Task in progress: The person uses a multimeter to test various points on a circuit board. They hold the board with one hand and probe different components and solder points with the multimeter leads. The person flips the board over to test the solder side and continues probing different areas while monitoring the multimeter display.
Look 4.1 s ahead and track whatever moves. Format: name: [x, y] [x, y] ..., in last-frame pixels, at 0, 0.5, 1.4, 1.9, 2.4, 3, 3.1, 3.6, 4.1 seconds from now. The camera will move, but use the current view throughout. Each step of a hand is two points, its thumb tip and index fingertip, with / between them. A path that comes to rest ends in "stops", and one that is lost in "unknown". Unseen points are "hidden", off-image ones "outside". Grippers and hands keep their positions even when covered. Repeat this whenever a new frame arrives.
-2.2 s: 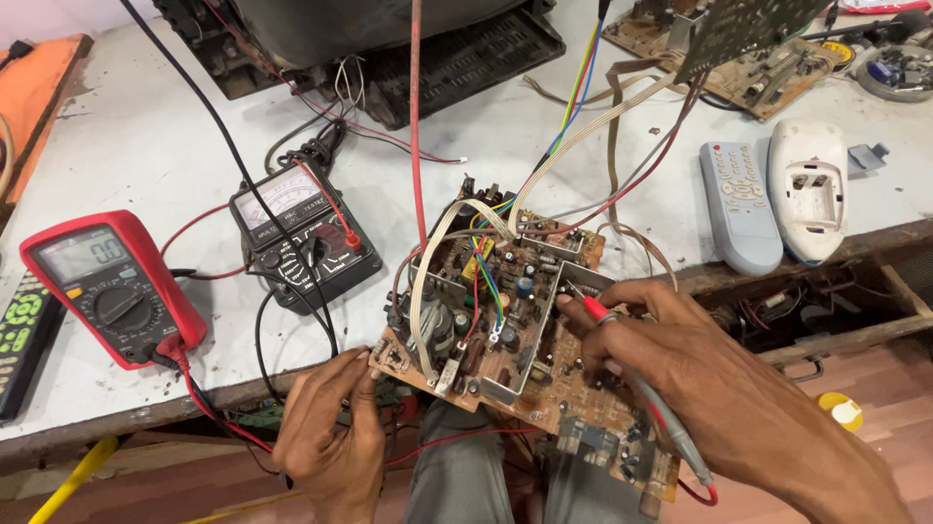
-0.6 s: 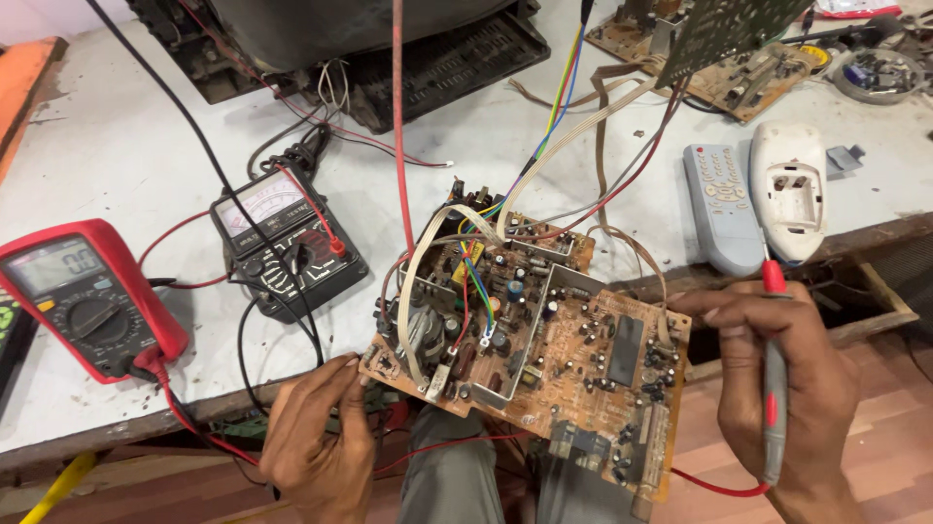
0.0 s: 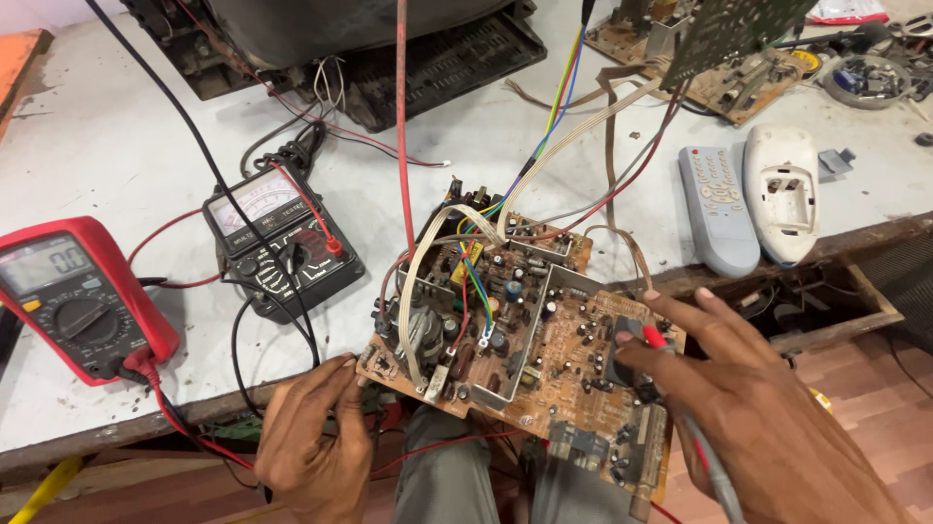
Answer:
red and grey multimeter probe: [691, 429] [682, 433] [672, 427] [672, 417] [670, 418] [693, 425] [713, 437] [840, 437] [798, 446]
right hand: [662, 414]/[632, 345] [648, 448]/[624, 374] [678, 426]/[626, 374] [663, 436]/[619, 360] [658, 433]/[619, 363] [670, 454]/[628, 382] [679, 455]/[645, 393] [895, 446]/[777, 372] [759, 403]/[734, 387]

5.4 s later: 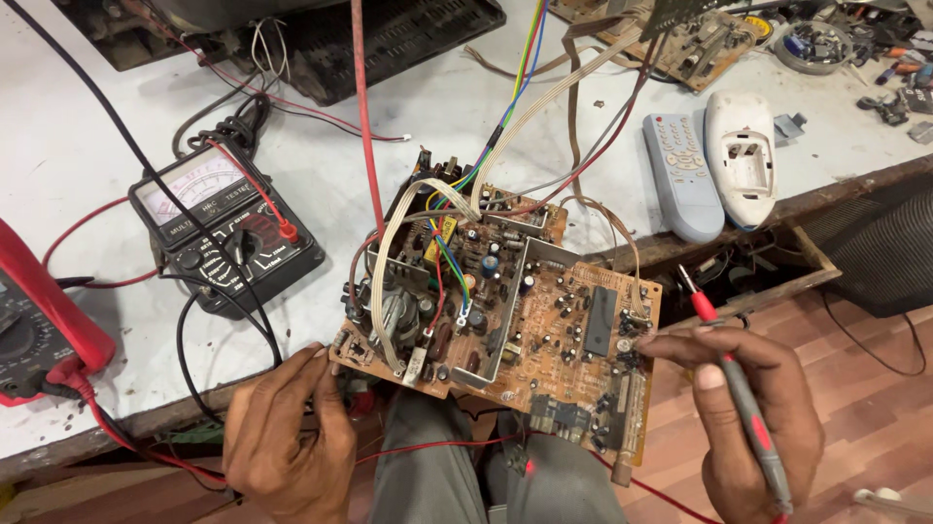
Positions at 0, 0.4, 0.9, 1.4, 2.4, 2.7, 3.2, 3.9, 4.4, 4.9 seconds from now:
red and grey multimeter probe: [741, 396] [791, 401] [820, 393] [792, 343] [717, 327] [731, 322] [735, 319] [707, 317] stops
right hand: [710, 366]/[706, 336] [766, 376]/[754, 310] [813, 369]/[755, 345] [740, 305]/[726, 282] [654, 300]/[668, 285] [678, 292]/[688, 276] [685, 291]/[704, 270] [657, 282]/[668, 271] [659, 294]/[675, 276] [660, 293]/[675, 278]

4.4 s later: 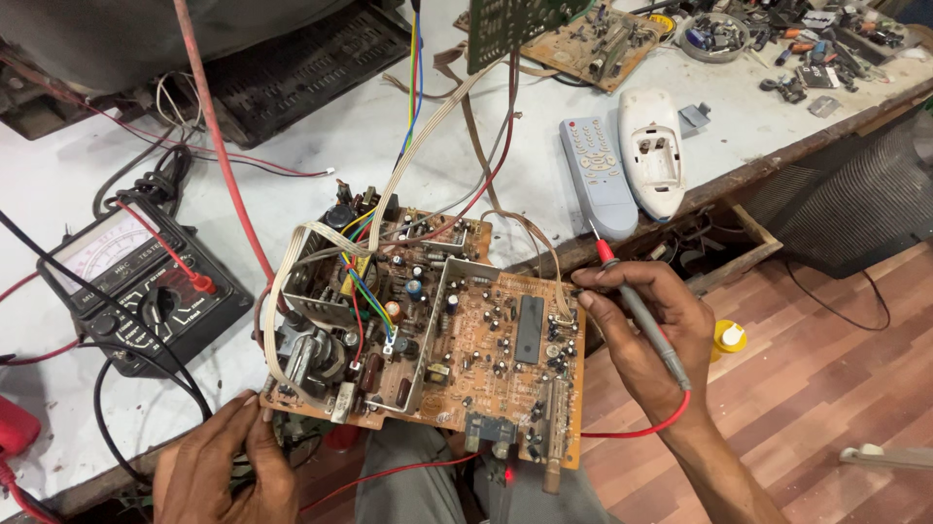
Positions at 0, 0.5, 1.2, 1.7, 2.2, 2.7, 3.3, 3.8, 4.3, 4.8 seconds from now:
red and grey multimeter probe: [643, 314] [639, 316] [680, 325] [726, 369] [690, 391] [633, 379] [569, 389] [535, 384] [568, 368] [555, 360]
right hand: [589, 297]/[601, 278] [592, 296]/[602, 280] [641, 287]/[646, 248] [661, 321]/[657, 287] [611, 352]/[611, 330] [569, 371]/[567, 348] [520, 372]/[512, 348] [499, 381]/[485, 352] [532, 368]/[517, 345] [537, 361]/[525, 339]

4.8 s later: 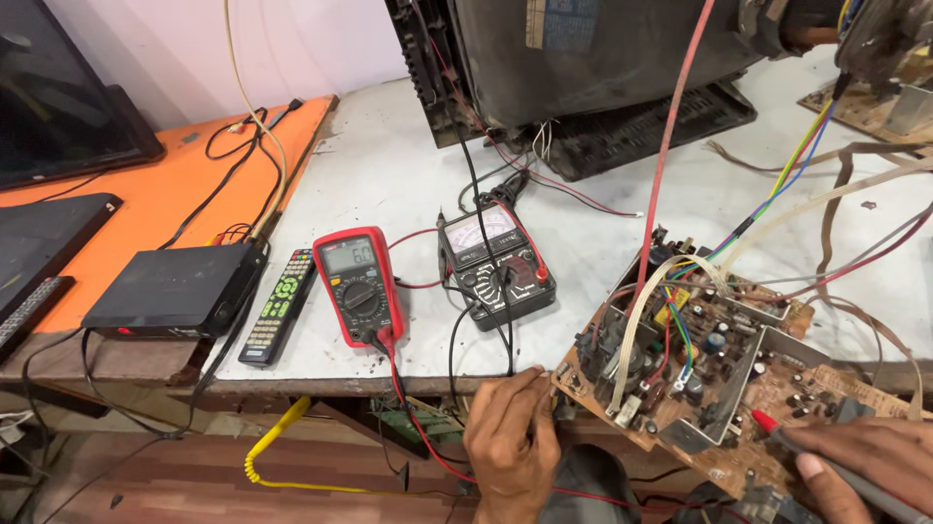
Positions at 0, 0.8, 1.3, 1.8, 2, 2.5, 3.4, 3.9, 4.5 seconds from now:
red and grey multimeter probe: [837, 472] [868, 497] [878, 486] [873, 474] [868, 470] [877, 476] [870, 471] [871, 473] [862, 468]
right hand: [809, 462]/[799, 432] [804, 464]/[802, 437] [825, 461]/[822, 427] [818, 448]/[818, 413] [816, 447]/[814, 409] stops

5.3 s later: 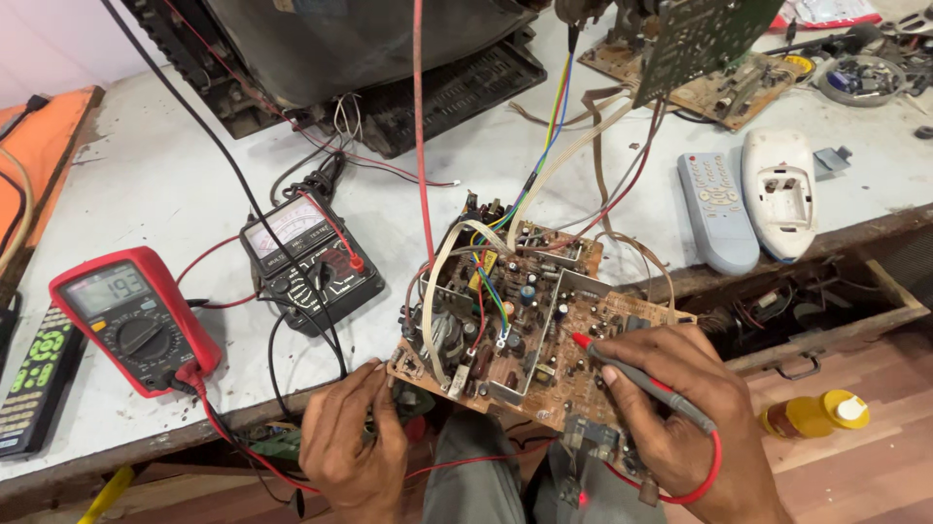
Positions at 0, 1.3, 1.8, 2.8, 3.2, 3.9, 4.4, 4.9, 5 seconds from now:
red and grey multimeter probe: [644, 381] [677, 355] [683, 352] [684, 352] [680, 356] [641, 337] [638, 337] stops
right hand: [611, 376]/[602, 346] [635, 338]/[638, 320] [642, 362]/[630, 341] [641, 346]/[640, 330] [633, 341]/[635, 325] [601, 329]/[605, 306] stops

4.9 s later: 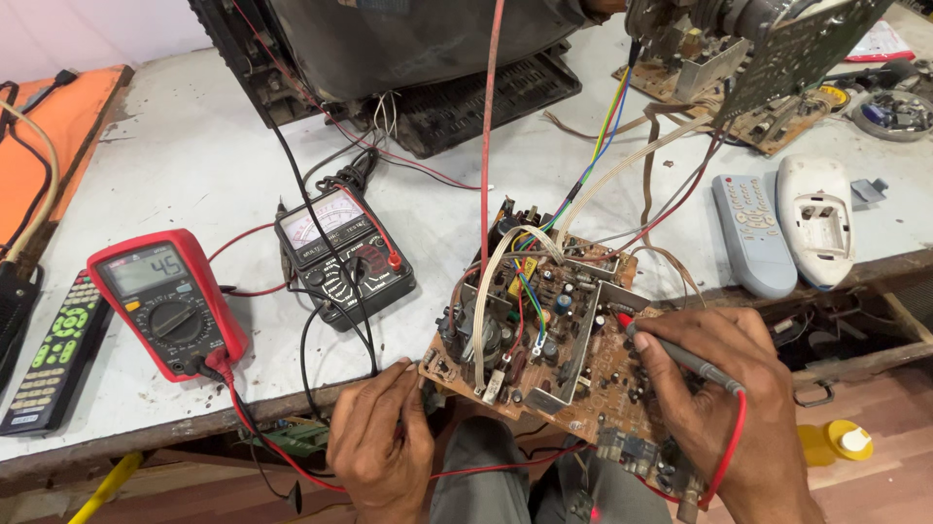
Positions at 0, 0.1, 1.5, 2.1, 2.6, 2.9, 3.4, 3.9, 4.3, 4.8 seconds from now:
red and grey multimeter probe: [681, 354] [679, 354] [866, 330] [897, 377] [888, 319] [788, 380] [688, 338] [668, 333] [664, 328] [693, 341]
brown TV circuit board: [571, 346] [571, 348] [572, 328] [575, 333] [570, 332] [554, 336] [558, 337] [577, 339] [586, 338] [557, 339]
left hand: [412, 382]/[408, 365] [412, 383]/[409, 366] [444, 398]/[442, 382] [443, 396]/[441, 385] [443, 395]/[442, 384] [432, 390]/[433, 379] [431, 394]/[430, 380] [436, 405]/[436, 384] [439, 411]/[438, 387] [432, 401]/[433, 382]
right hand: [644, 342]/[646, 322] [643, 342]/[645, 322] [871, 320]/[843, 317] [881, 355]/[832, 388] [850, 349]/[876, 303] [734, 358]/[695, 271] [683, 314]/[614, 301] [693, 323]/[607, 302] [689, 310]/[602, 299] [682, 324]/[614, 325]

